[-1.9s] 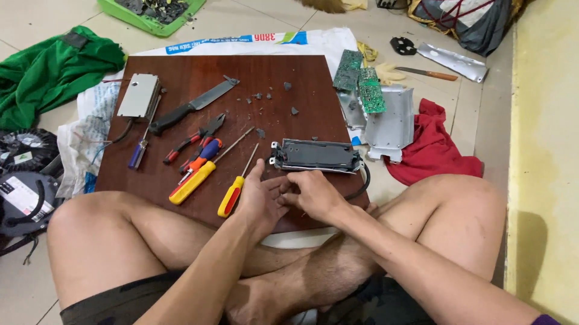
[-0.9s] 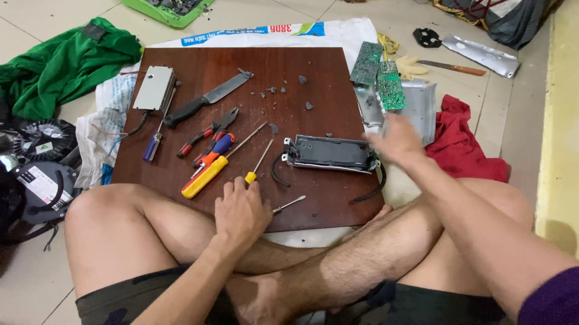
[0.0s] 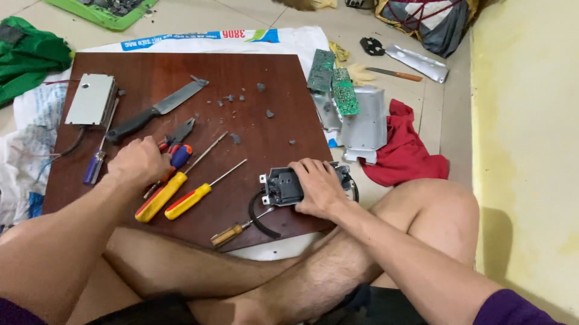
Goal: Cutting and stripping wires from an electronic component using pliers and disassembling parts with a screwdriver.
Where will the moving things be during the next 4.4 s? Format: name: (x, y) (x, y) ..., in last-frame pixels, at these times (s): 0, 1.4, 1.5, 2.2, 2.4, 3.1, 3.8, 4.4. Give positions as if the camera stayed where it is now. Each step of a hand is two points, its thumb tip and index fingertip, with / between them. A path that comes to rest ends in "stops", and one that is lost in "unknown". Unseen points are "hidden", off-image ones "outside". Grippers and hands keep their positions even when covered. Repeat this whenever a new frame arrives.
black potted power supply in metal casing: (303, 184) (313, 174) (315, 173) (314, 176) (310, 179) (303, 188) (309, 190) (292, 218)
red and black pliers: (174, 142) (265, 209) (268, 207) (269, 205) (258, 201) (255, 215) (240, 188) (240, 206)
left hand: (168, 162)/(151, 158) (271, 229)/(272, 235) (274, 224)/(274, 232) (280, 213)/(259, 211) (273, 215)/(251, 209) (271, 220)/(268, 232) (245, 206)/(214, 193) (258, 207)/(225, 222)
right hand: (302, 205)/(291, 165) (302, 188)/(307, 149) (303, 186)/(308, 148) (295, 191)/(302, 146) (294, 194)/(296, 148) (289, 202)/(286, 157) (268, 192)/(278, 163) (269, 211)/(224, 227)

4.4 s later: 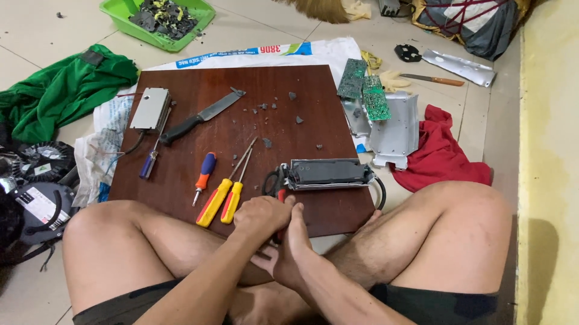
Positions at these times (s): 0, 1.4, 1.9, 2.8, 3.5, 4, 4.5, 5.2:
red and black pliers: (276, 194) (260, 199) (267, 204) (278, 225) (294, 214) (295, 214) (308, 205) (306, 206)
left hand: (292, 199)/(263, 212) (258, 198)/(271, 195) (266, 205)/(284, 195) (276, 211)/(285, 226) (281, 180)/(299, 210) (306, 224)/(309, 238) (315, 218)/(294, 216) (299, 202)/(319, 199)
right hand: (302, 201)/(262, 214) (291, 191)/(316, 227) (284, 179)/(283, 204) (258, 201)/(266, 212) (285, 193)/(283, 204) (288, 205)/(281, 212) (310, 199)/(306, 199) (311, 190)/(289, 199)

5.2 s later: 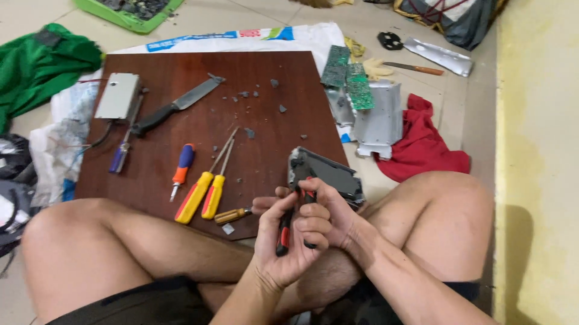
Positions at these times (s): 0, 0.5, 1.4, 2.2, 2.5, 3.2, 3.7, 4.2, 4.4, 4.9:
black potted power supply in metal casing: (327, 177) (327, 177) (327, 177) (327, 177) (327, 177) (291, 174) (295, 181) (306, 175) (321, 155) (307, 166)
red and black pliers: (299, 200) (298, 201) (296, 199) (277, 193) (281, 195) (253, 200) (278, 218) (278, 222) (235, 241) (233, 209)
left hand: (292, 196)/(312, 193) (283, 187)/(309, 199) (291, 193)/(302, 199) (284, 187)/(279, 197) (282, 182)/(287, 197) (251, 231)/(244, 224) (274, 216)/(267, 216) (265, 221)/(292, 218) (212, 246)/(260, 240) (230, 227)/(241, 222)
right hand: (303, 184)/(281, 193) (326, 194)/(321, 215) (296, 185)/(302, 214) (276, 172)/(273, 194) (294, 180)/(280, 192) (320, 153)/(309, 190) (298, 157)/(292, 168) (302, 149)/(320, 163) (308, 131)/(349, 143) (310, 191)/(290, 144)

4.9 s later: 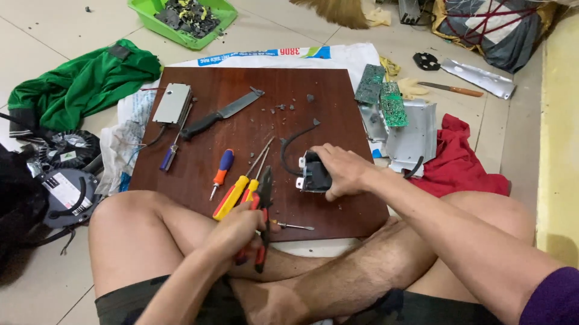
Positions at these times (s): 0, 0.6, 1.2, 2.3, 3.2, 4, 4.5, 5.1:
red and black pliers: (260, 208) (286, 198) (290, 201) (285, 194) (280, 195) (286, 190) stops
left hand: (256, 225)/(267, 221) (296, 223)/(289, 204) (299, 222)/(293, 212) (289, 210)/(277, 201) (295, 211)/(287, 206) (291, 204)/(282, 203) (294, 207)/(280, 205) (292, 202)/(273, 197)
right hand: (331, 197)/(313, 151) (340, 197)/(325, 148) (338, 203)/(321, 155) stops

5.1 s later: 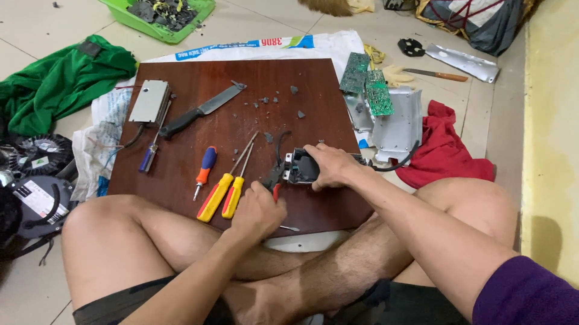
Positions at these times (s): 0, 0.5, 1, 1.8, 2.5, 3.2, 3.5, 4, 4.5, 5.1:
red and black pliers: (272, 190) (278, 190) (285, 180) (287, 186) (283, 200) (294, 207) (295, 200) (316, 208) (293, 209) (289, 198)
left hand: (279, 199)/(261, 194) (285, 200)/(266, 197) (294, 195)/(271, 184) (301, 197)/(271, 195) (286, 207)/(296, 203) (291, 217)/(295, 228) (294, 208)/(291, 212) (295, 206)/(311, 220) (285, 211)/(312, 208) (302, 210)/(308, 217)
right hand: (319, 192)/(308, 149) (320, 191)/(309, 148) (318, 188)/(314, 144) (308, 211)/(269, 214) (312, 241)/(317, 264) (271, 212)/(283, 210) (279, 196)/(272, 203) (304, 195)/(287, 202) (287, 201)/(271, 211) (290, 202)/(270, 204)

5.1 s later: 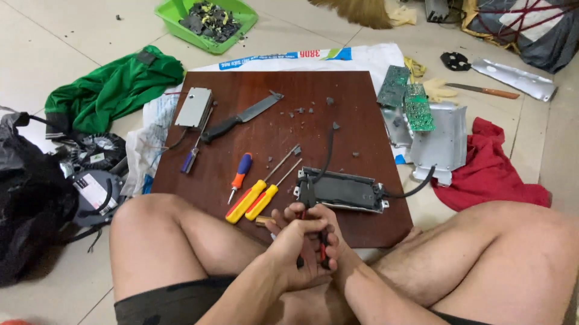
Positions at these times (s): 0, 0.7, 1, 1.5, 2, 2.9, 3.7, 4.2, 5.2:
red and black pliers: (310, 212) (304, 203) (303, 212) (309, 214) (288, 207) (217, 165) (216, 177) stops
small amber-handled flathead screwdriver: (265, 221) (265, 221) (265, 221) (265, 221) (265, 221) (265, 221) (294, 198) (311, 184) (307, 185)
left hand: (323, 225)/(329, 233) (314, 210)/(323, 225) (310, 231)/(307, 231) (318, 229)/(294, 224) (278, 219)/(282, 217) (226, 176)/(212, 169) (287, 201)/(286, 203) (297, 190)/(288, 194) (293, 185)/(281, 181)
right hand: (311, 215)/(292, 216) (290, 206)/(292, 215) (297, 218)/(293, 235) (304, 199)/(299, 219) (329, 199)/(335, 172) (331, 200)/(333, 175) (329, 211)/(335, 175) stops

